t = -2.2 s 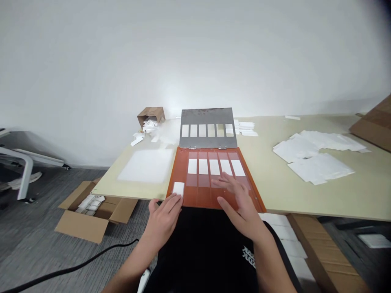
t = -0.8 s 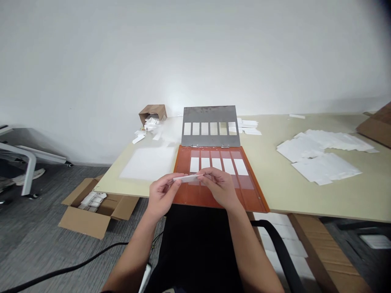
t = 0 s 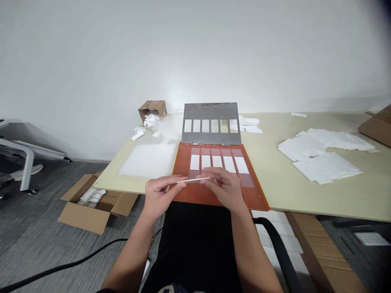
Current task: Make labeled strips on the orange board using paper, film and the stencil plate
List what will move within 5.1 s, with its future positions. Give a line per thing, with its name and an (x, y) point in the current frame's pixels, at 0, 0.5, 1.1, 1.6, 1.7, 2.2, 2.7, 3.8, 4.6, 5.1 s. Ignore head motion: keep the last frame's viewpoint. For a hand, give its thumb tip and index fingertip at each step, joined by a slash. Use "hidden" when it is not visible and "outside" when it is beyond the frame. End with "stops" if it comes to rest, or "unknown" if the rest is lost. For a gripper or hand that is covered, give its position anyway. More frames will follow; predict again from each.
white paper strip with clear film: (193, 180) (185, 175) (177, 176) (178, 174) (180, 174) stops
left hand: (185, 185)/(185, 179) (175, 188)/(186, 181) (172, 191)/(183, 190) (175, 187)/(185, 181) (178, 185)/(187, 180) (178, 186)/(186, 189) (183, 191)/(187, 187) (192, 195)/(188, 183) stops
right hand: (201, 181)/(200, 174) (193, 177)/(191, 173) (181, 182)/(182, 184) (184, 170)/(182, 174) (184, 165)/(182, 169) (187, 163)/(186, 165) (192, 163)/(187, 169) (185, 169)/(186, 174) (185, 169)/(187, 173) (186, 173)/(186, 179)

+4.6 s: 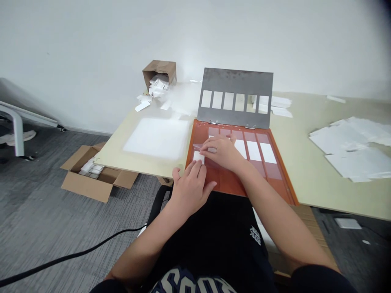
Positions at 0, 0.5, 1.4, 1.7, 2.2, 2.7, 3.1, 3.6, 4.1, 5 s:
left hand: (212, 181)/(205, 167) (213, 183)/(204, 165) (221, 190)/(205, 168) (220, 190)/(206, 169) (221, 190)/(204, 166) (221, 191)/(204, 167) (222, 194)/(205, 169) (220, 194)/(205, 170) (221, 193)/(204, 168) (207, 192)/(203, 170)
right hand: (202, 150)/(203, 155) (204, 156)/(203, 162) (207, 161)/(199, 166) (207, 161)/(201, 168) (207, 160)/(201, 166) (208, 160)/(202, 167) (206, 161)/(200, 165) (208, 161)/(199, 166) (219, 165)/(202, 167) (198, 155)/(200, 155)

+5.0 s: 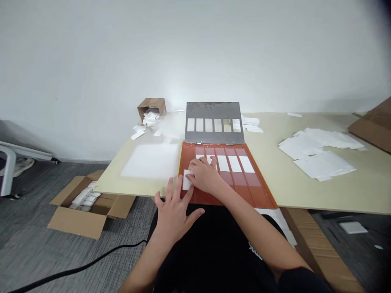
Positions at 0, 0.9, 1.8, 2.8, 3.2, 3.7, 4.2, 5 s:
white paper strip with clear film: (188, 180) (207, 164) (284, 164) (285, 145) hidden hidden hidden hidden
left hand: (199, 206)/(194, 187) (206, 167)/(204, 167) (236, 177)/(230, 164) (212, 182)/(212, 177) (201, 186)/(203, 183) (204, 189)/(202, 184) (213, 189)/(209, 168) (214, 186)/(207, 170)
right hand: (188, 173)/(190, 173) (206, 166)/(213, 173) (287, 161)/(284, 171) (283, 148)/(280, 151) (217, 161)/(213, 163) (213, 162)/(203, 170) (213, 162)/(203, 170) (207, 166)/(208, 168)

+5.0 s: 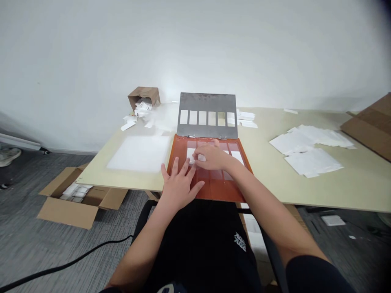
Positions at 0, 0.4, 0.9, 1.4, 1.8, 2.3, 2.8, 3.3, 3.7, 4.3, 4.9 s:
right hand: (197, 161)/(198, 162) (197, 154)/(196, 158) (195, 150)/(194, 155) (194, 150)/(193, 155) (194, 153)/(189, 149) (194, 153)/(191, 154) (196, 153)/(190, 154) (196, 152)/(189, 154) (196, 153)/(190, 153) (194, 154)/(190, 152) (194, 156)/(192, 160)

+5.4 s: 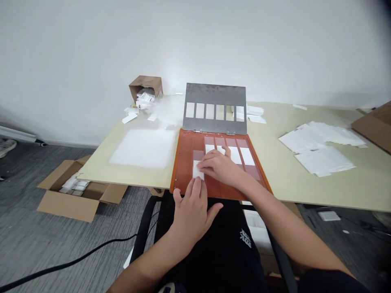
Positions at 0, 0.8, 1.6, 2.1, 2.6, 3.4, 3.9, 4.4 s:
right hand: (202, 167)/(200, 172) (200, 155)/(200, 158) (202, 165)/(201, 171) (203, 168)/(198, 174) (205, 170)/(200, 175) (208, 170)/(201, 176) (208, 171)/(202, 176) (205, 174)/(197, 175)

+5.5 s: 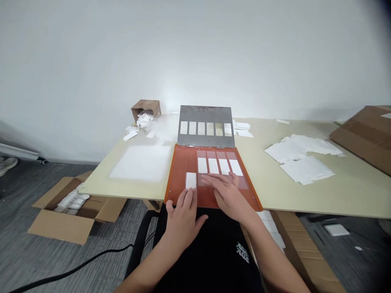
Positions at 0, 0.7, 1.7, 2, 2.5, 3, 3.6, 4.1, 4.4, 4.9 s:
white paper strip with clear film: (191, 181) (191, 191) (296, 170) (295, 171) (294, 171) hidden hidden hidden hidden hidden
left hand: (203, 212)/(196, 191) (187, 205)/(196, 201) (218, 201)/(223, 194) (214, 201)/(218, 193) (205, 195)/(208, 193) (206, 192)/(206, 187) (210, 197)/(207, 188) stops
right hand: (220, 189)/(201, 179) (211, 204)/(202, 200) (297, 170)/(293, 166) (295, 170)/(294, 172) (292, 170)/(291, 171) (218, 160)/(214, 159) (203, 170)/(202, 161) (202, 170)/(202, 164) stops

